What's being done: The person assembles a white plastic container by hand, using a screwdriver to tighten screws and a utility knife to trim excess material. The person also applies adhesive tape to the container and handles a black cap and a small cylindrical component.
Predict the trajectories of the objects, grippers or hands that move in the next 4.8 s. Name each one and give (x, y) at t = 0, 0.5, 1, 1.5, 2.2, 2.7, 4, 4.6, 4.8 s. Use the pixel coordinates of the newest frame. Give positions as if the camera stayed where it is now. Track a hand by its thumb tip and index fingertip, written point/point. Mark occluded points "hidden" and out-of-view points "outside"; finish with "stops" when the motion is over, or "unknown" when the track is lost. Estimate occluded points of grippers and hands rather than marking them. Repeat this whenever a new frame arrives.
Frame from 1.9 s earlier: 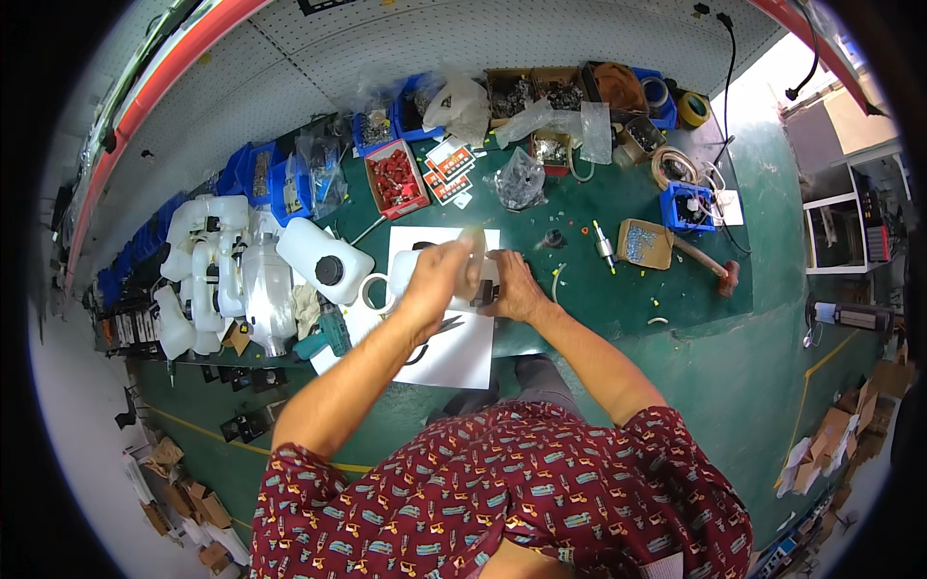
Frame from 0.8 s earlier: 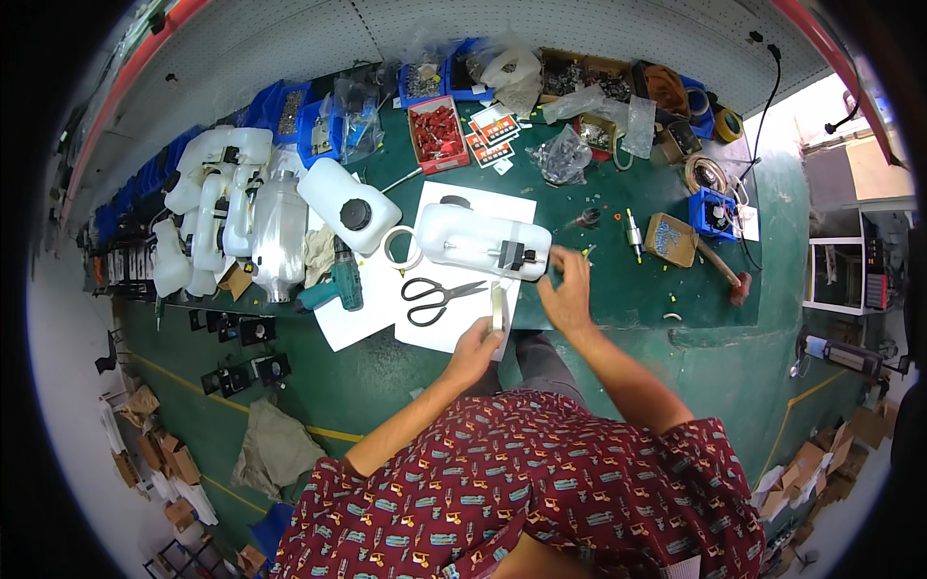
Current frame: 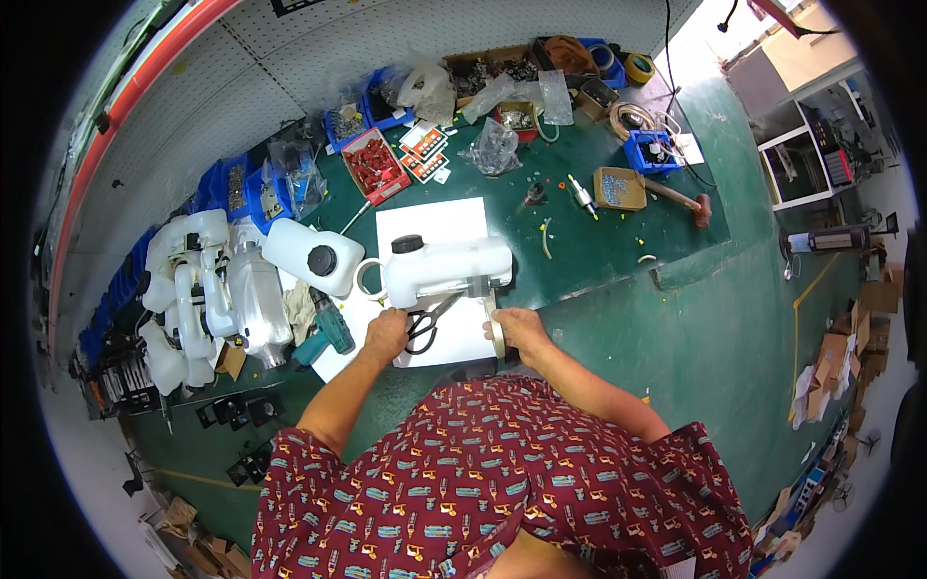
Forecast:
white plastic tank with attached pump: (448, 269) (448, 269) (448, 269) (448, 269) (448, 269) (448, 269) (443, 232) (443, 237) (440, 258)
roll of clear tape: (495, 331) (495, 330) (500, 340) (505, 338) (506, 330) (517, 324) (594, 241) stops
black scissors: (429, 320) (431, 321) (424, 318) (421, 329) (439, 302) (444, 295) (420, 317) stops
left hand: (407, 330)/(402, 320) (421, 346)/(410, 335) (403, 347)/(413, 333) (401, 351)/(414, 343) (418, 323)/(438, 312) (423, 311)/(431, 303) (475, 273)/(477, 285) (463, 281)/(458, 289) (462, 291)/(449, 266)
right hand: (493, 312)/(489, 317) (495, 309)/(487, 313) (493, 321)/(488, 328) (500, 321)/(493, 327) (499, 320)/(494, 323) (527, 315)/(524, 321) (500, 254)/(486, 230) (470, 279)/(479, 230) (478, 286)/(471, 235)

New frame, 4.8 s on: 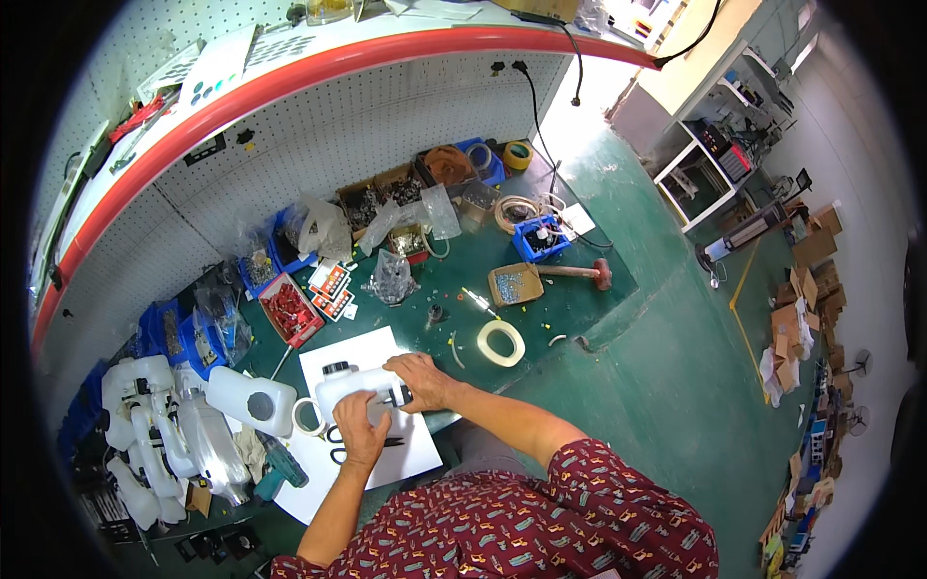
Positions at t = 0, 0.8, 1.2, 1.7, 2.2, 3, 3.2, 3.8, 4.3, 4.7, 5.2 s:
white plastic tank with attached pump: (361, 392) (368, 372) stops
clear plastic tube: (436, 246) (459, 241) (473, 238) (475, 330) (496, 385) (544, 355) (541, 352) (533, 353) (546, 352) stops
small dark round cap: (436, 313) (436, 313) (436, 313) (436, 313) (436, 313) (415, 320) (456, 309) (473, 325) stops
small clear plastic bag: (440, 211) (440, 211) (450, 221) (455, 251) stops
left hand: (389, 416)/(372, 397) (386, 421)/(373, 376) (384, 413)/(361, 364) (397, 383)/(377, 352) (471, 373)/(476, 373) (428, 326)/(412, 318) (458, 325)/(446, 309) (468, 346)/(462, 318) (464, 351)/(464, 322) stops
right hand: (403, 408)/(385, 364) (414, 265)/(421, 248) (496, 242)/(489, 244) (506, 325)/(494, 330) (485, 368)/(478, 347) (514, 319)/(502, 314) (507, 313)/(499, 311) (496, 319)/(489, 317) (503, 323)/(495, 321) stops

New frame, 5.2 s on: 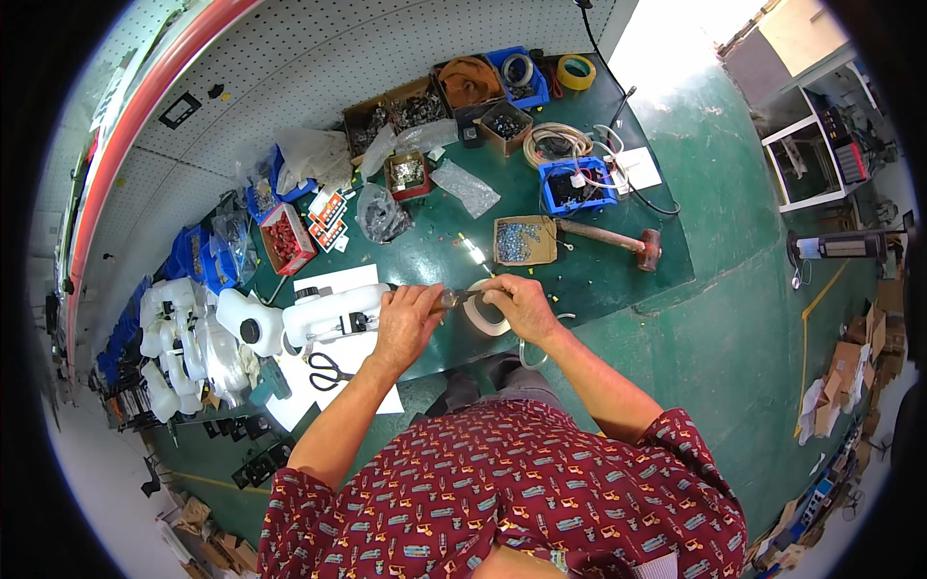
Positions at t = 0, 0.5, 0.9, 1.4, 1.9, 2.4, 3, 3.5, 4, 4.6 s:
clear plastic tube: (529, 345) (526, 322) (487, 366) (431, 353) (430, 352) (431, 348) (427, 350) (436, 346) (433, 350) (414, 336)
small dark round cap: (448, 298) (428, 271) stops
left hand: (438, 318)/(440, 287) (438, 280)/(428, 262) (408, 305)/(392, 267) (377, 334)/(361, 283) unknown
right hand: (489, 295)/(484, 289) (506, 291)/(503, 285) (455, 318)/(452, 315) (398, 316)/(398, 313) (398, 315)/(398, 314) (399, 316)/(398, 318) (393, 319)/(394, 321) (398, 317)/(401, 320) (396, 321)/(401, 325) (378, 324)/(377, 276)

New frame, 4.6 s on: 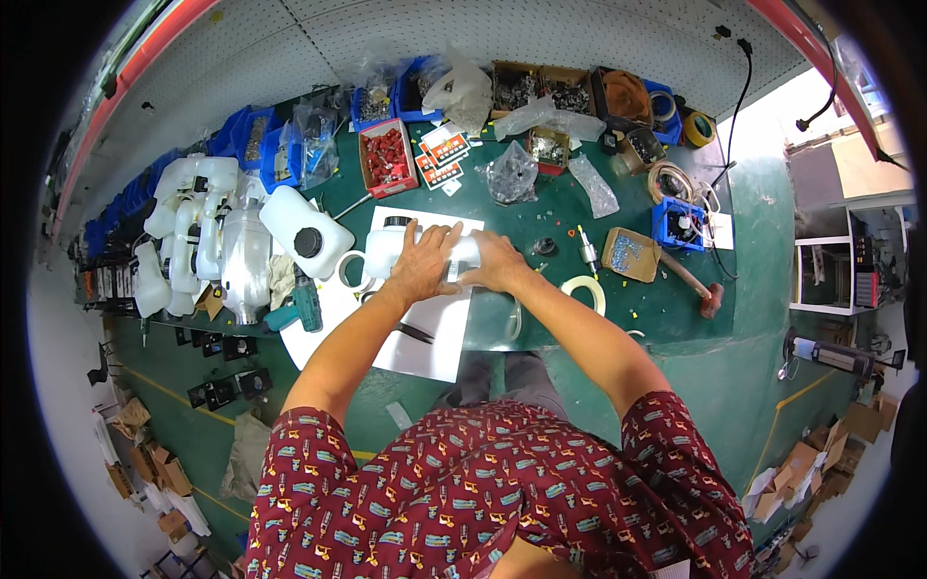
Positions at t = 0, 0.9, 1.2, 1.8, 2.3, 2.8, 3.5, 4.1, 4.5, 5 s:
white plastic tank with attached pump: (423, 255) (432, 251) (435, 254) (427, 254) (314, 214) (233, 118) (228, 136) stops
black square mounting sleeve: hidden hidden hidden hidden hidden hidden hidden hidden (491, 97) (512, 235)
left hand: (454, 291)/(458, 225) (448, 285)/(463, 221) (451, 281)/(478, 222) (431, 273)/(444, 234) (323, 211)/(336, 207) (219, 126)/(225, 119) (291, 230)/(266, 216) (317, 245)/(277, 247) (318, 243)/(278, 244) (305, 241)/(294, 227)
right hand: (465, 284)/(476, 236) (531, 306)/(537, 288) (582, 360)/(582, 360) (562, 326)/(560, 324) (533, 353)/(532, 355) (526, 424)/(523, 428) (548, 171)/(552, 162) (512, 96)/(521, 77) (490, 105)/(494, 91) (504, 261)/(522, 220)

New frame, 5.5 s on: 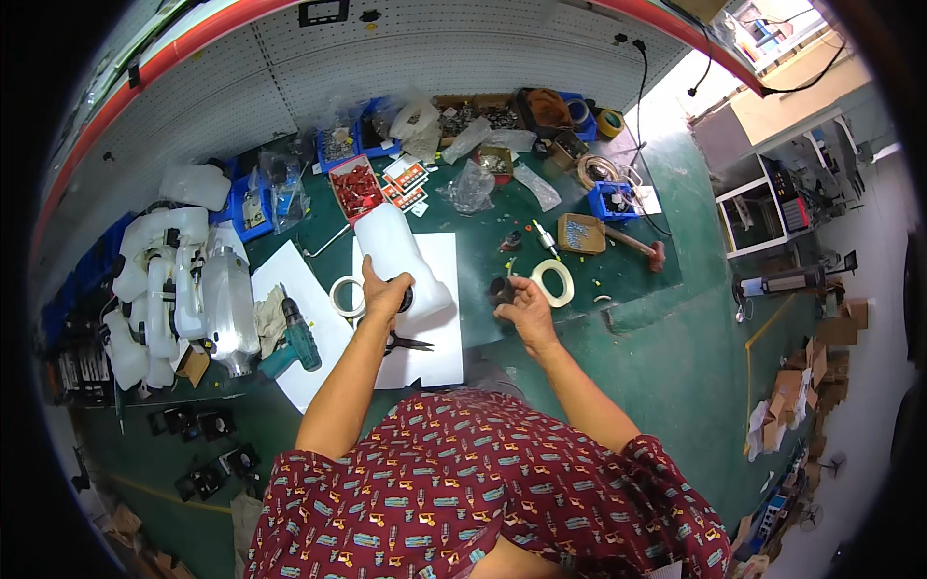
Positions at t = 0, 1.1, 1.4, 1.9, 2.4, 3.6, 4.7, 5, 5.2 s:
black square mounting sleeve: (501, 291) (492, 265) (489, 264) (477, 258) (493, 269) (493, 269) (487, 239) (480, 234) (473, 229)
small metal cylindrical pump with yellow tip: (545, 237) (545, 237) (544, 229) (560, 254) (539, 276) (539, 278) (519, 240) (510, 233) (504, 223)
left hand: (408, 279)/(367, 259) (472, 253)/(490, 241) (466, 251)/(484, 236) (457, 245)/(479, 228) (478, 253)/(487, 240) (470, 250)/(496, 247) (474, 219)/(491, 244) (473, 217)/(486, 239) (458, 210)/(478, 218)
right hand: (497, 311)/(505, 282) (534, 253)/(537, 236) (540, 241)/(543, 228) (558, 276)/(553, 247) (531, 294)/(532, 263) (525, 293)/(527, 265) (507, 254)/(510, 237) (501, 248)/(502, 230) (503, 233)/(496, 225)

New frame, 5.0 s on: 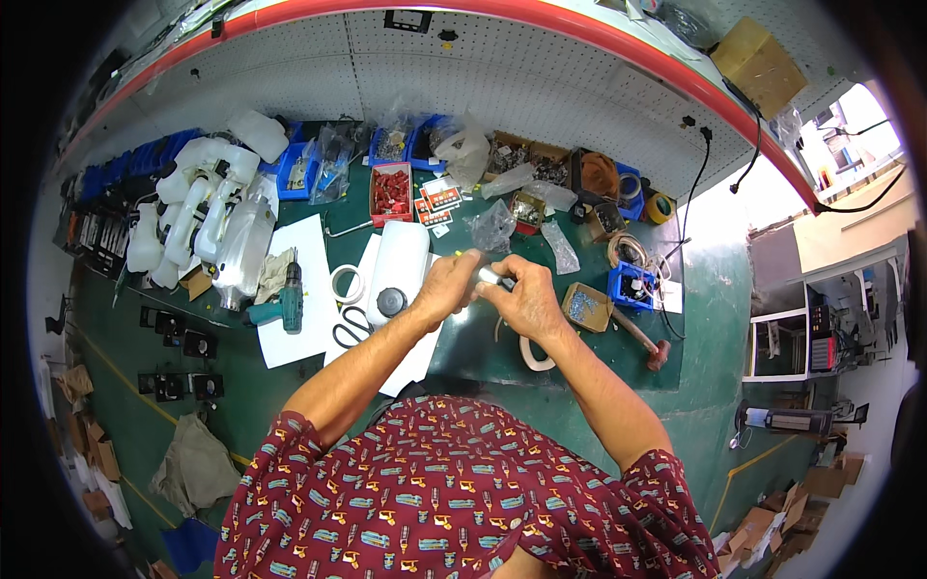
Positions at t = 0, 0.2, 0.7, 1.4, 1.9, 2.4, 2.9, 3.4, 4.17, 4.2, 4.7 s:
black square mounting sleeve: (474, 271) (468, 263) (467, 263) (469, 260) (483, 272) (498, 289) (507, 296) (511, 293) (509, 288) (509, 288) (498, 322)
small metal cylindrical pump with yellow tip: (492, 278) (487, 266) (487, 274) (476, 271) (484, 298) (497, 311) (515, 319) (520, 314) (526, 297) (525, 296) (517, 321)
left hand: (471, 252)/(479, 278) (459, 240)/(479, 255) (450, 236)/(476, 241) (458, 230)/(477, 249) (473, 267)/(487, 258) (492, 305)/(494, 272) (503, 324)/(500, 282) (506, 318)/(503, 283) (506, 310)/(496, 276) (509, 313)/(498, 266) (512, 345)/(510, 310)
right hand: (483, 290)/(493, 274) (486, 275)/(488, 267) (491, 278)/(492, 263) (480, 276)/(491, 260) (481, 300)/(488, 253) (508, 315)/(501, 271) (533, 319)/(511, 278) (533, 313)/(517, 276) (539, 292)/(513, 275) (539, 290)/(512, 274) (521, 328)/(533, 323)

